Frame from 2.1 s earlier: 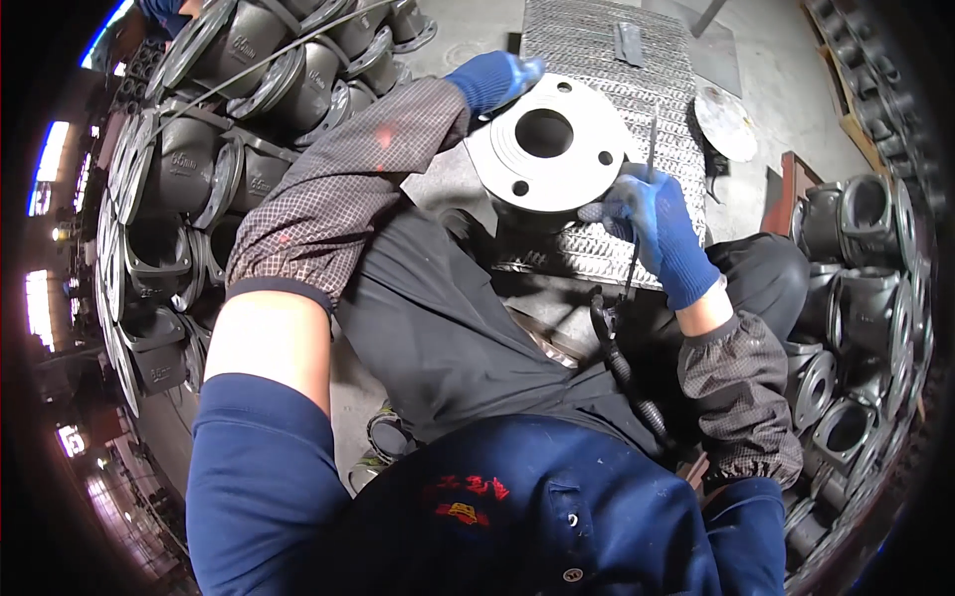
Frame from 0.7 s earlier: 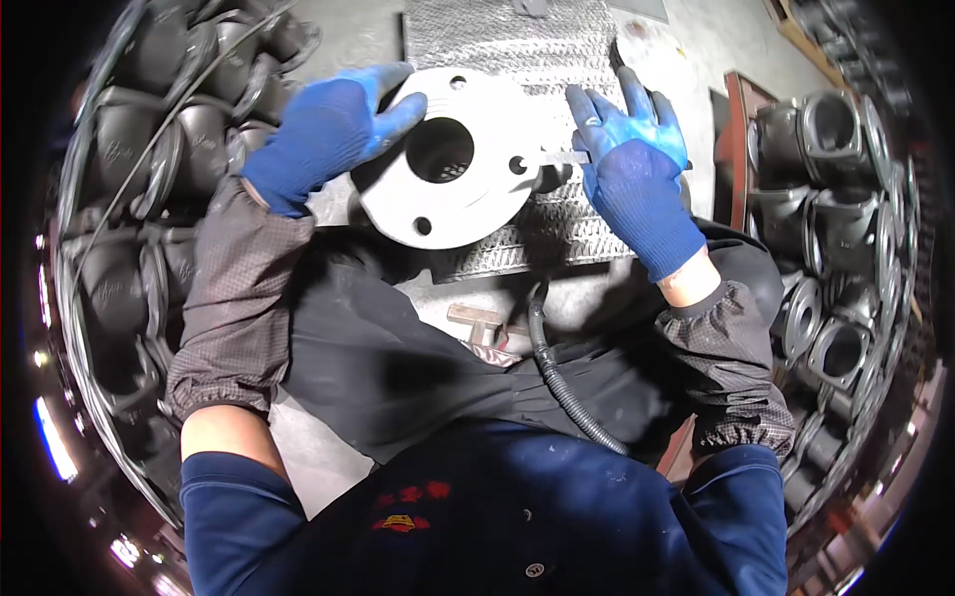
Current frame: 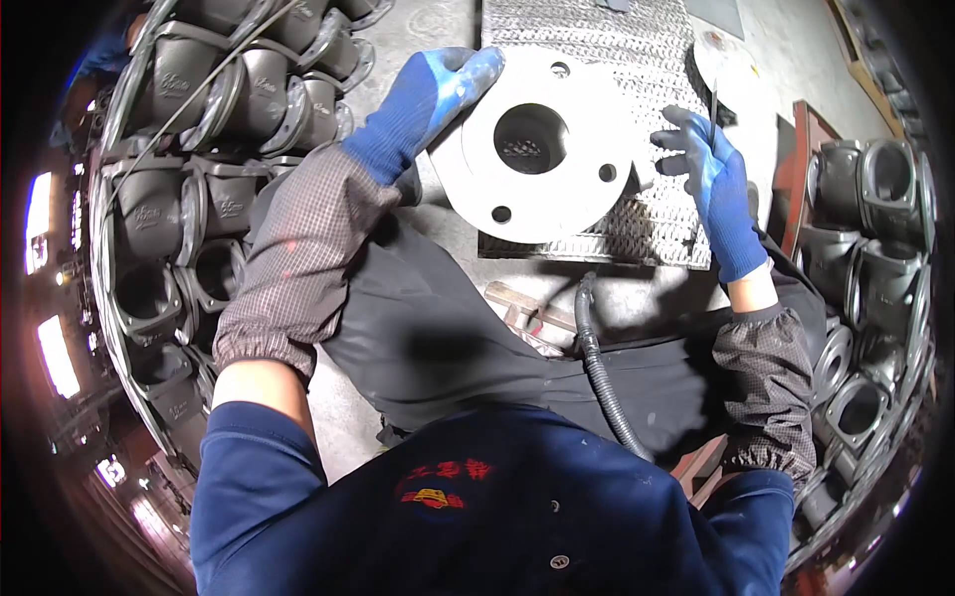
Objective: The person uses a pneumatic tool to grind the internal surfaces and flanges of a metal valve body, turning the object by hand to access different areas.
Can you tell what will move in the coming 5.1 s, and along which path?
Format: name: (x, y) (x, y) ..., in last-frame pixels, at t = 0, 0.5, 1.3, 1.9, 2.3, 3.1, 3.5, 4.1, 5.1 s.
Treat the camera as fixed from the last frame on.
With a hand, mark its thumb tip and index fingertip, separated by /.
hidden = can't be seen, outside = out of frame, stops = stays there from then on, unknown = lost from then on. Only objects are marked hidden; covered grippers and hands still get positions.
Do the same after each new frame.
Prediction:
gray flanged metal valve body: (537, 149) (619, 213) (607, 157) (578, 128) (580, 137) (487, 141) (489, 129) (522, 134) (540, 95)
flat metal file with taped handle: (707, 167) (707, 196) (710, 196) (755, 177) (690, 209) (601, 186) (605, 153) (627, 180) (638, 171)
left hand: (502, 61)/(496, 73) (638, 145)/(614, 121) (582, 130)/(564, 31) (557, 175)/(528, 65) (554, 181)/(529, 67) (389, 105)/(423, 100) (388, 102)/(427, 105) (429, 103)/(437, 74) (455, 65)/(459, 33)
right hand: (687, 124)/(671, 114) (692, 155)/(677, 137) (704, 117)/(677, 110) (773, 107)/(736, 86) (690, 151)/(668, 154) (588, 143)/(584, 129) (587, 107)/(579, 100) (608, 112)/(597, 107) (646, 99)/(618, 107)

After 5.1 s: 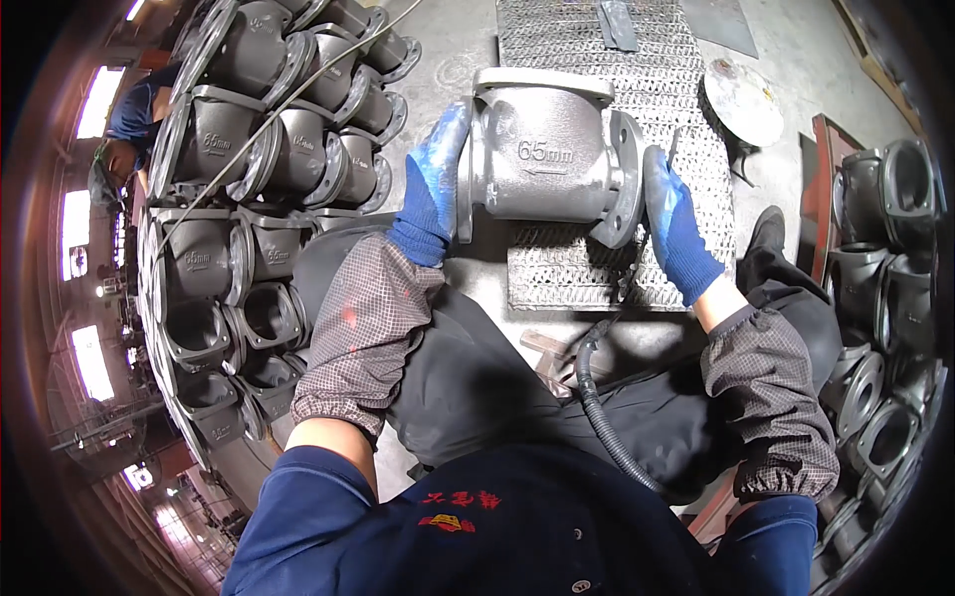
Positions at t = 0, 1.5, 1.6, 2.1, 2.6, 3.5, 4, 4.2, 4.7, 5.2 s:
gray flanged metal valve body: (549, 156) (600, 194) (599, 195) (601, 199) (602, 225) stops
flat metal file with taped handle: (651, 221) (705, 254) (706, 254) (633, 389) (572, 335) (557, 316) (560, 326) (570, 322) stops
left hand: (467, 135)/(468, 103) (514, 153)/(525, 144) (514, 154)/(526, 146) (518, 173)/(533, 162) (506, 201)/(525, 187) (512, 221)/(523, 199) (505, 215)/(547, 209) (506, 214)/(548, 206) (501, 216)/(522, 205) (502, 218)/(525, 208)
right hand: (652, 148)/(628, 158) (707, 219)/(695, 195) (707, 221)/(696, 195) (643, 342)/(615, 337) (578, 355)/(570, 319) (554, 306)/(563, 268) (554, 293)/(550, 258) (566, 277)/(559, 256) (565, 284)/(555, 259) (563, 283)/(554, 271)

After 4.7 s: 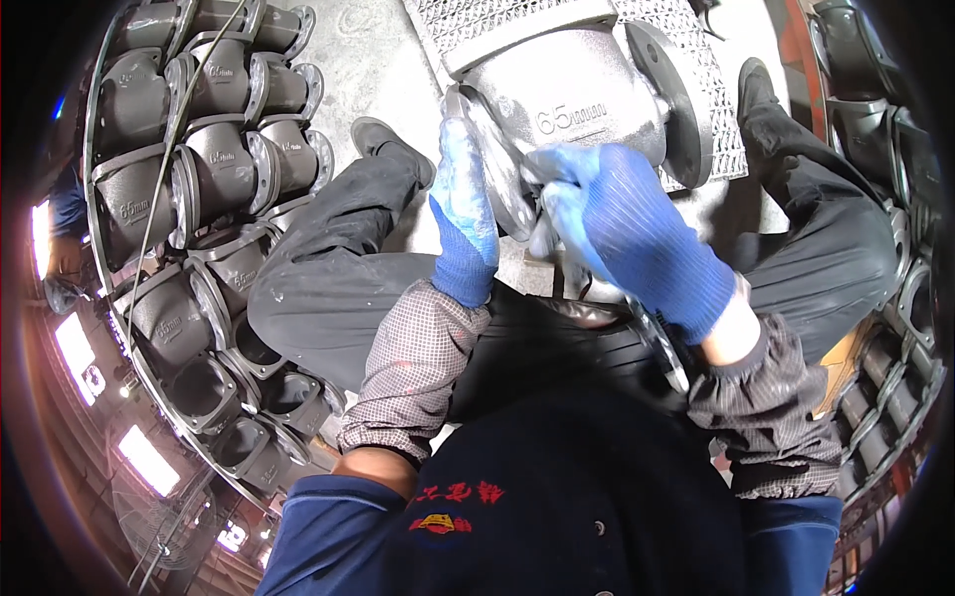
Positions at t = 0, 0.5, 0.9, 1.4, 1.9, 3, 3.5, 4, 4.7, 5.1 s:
gray flanged metal valve body: (571, 107) (571, 108) (569, 111) (575, 106) (574, 114) (579, 124) (578, 120) (586, 121) (583, 118) (584, 127)
flat metal file with taped handle: (582, 241) (577, 244) (581, 244) (572, 243) (580, 247) (610, 248) (594, 245) (602, 258) (612, 241) (639, 239)
left hand: (450, 136)/(473, 114) (451, 138)/(479, 117) (493, 158)/(469, 110) (453, 127)/(485, 98) (457, 145)/(493, 117) (488, 164)/(511, 146) (508, 190)/(495, 154) (515, 192)/(498, 152) (474, 163)/(505, 139) (510, 179)/(511, 142)
right hand: (554, 192)/(533, 164) (552, 193)/(536, 181) (547, 198)/(535, 186) (543, 202)/(536, 190) (549, 201)/(525, 173) (571, 209)/(572, 214) (564, 197)/(561, 207) (568, 219)/(566, 212) (595, 238)/(591, 219) (587, 202)/(570, 230)

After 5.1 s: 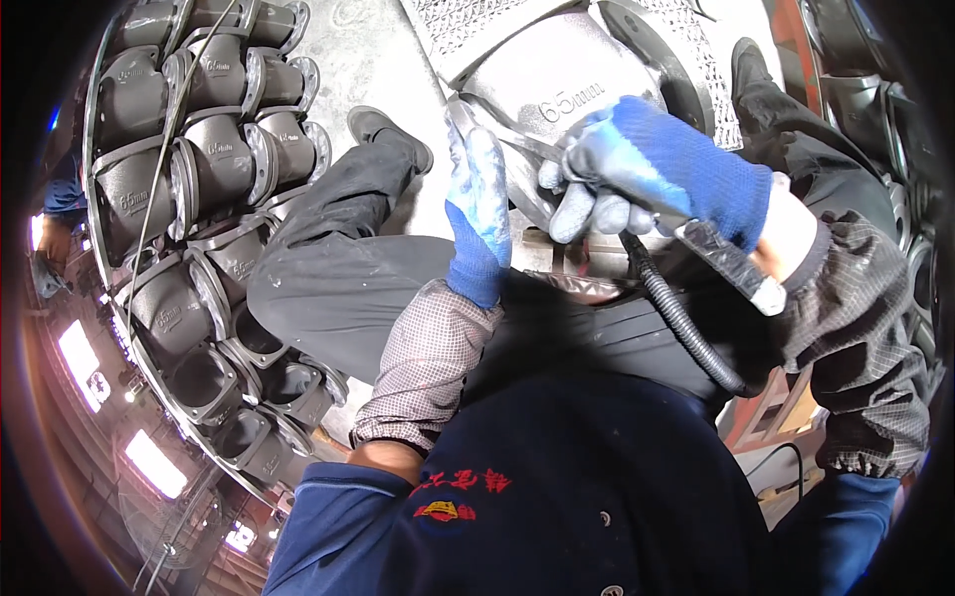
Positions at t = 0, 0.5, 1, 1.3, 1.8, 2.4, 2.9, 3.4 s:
flat metal file with taped handle: (627, 201) (606, 210) (610, 210) (600, 206) (612, 209) (623, 203) (609, 209) (618, 203)
left hand: (498, 154)/(497, 121) (505, 164)/(502, 137) (504, 174)/(494, 143) (492, 170)/(467, 127) (501, 176)/(484, 135) (510, 171)/(497, 134) (488, 155)/(489, 131) (476, 156)/(481, 132)
right hand: (571, 167)/(557, 198) (562, 174)/(564, 175) (540, 177)/(543, 164) (540, 171)/(545, 165) (546, 167)/(541, 169) (559, 169)/(559, 171) (559, 186)/(572, 176) (548, 149)/(545, 148)

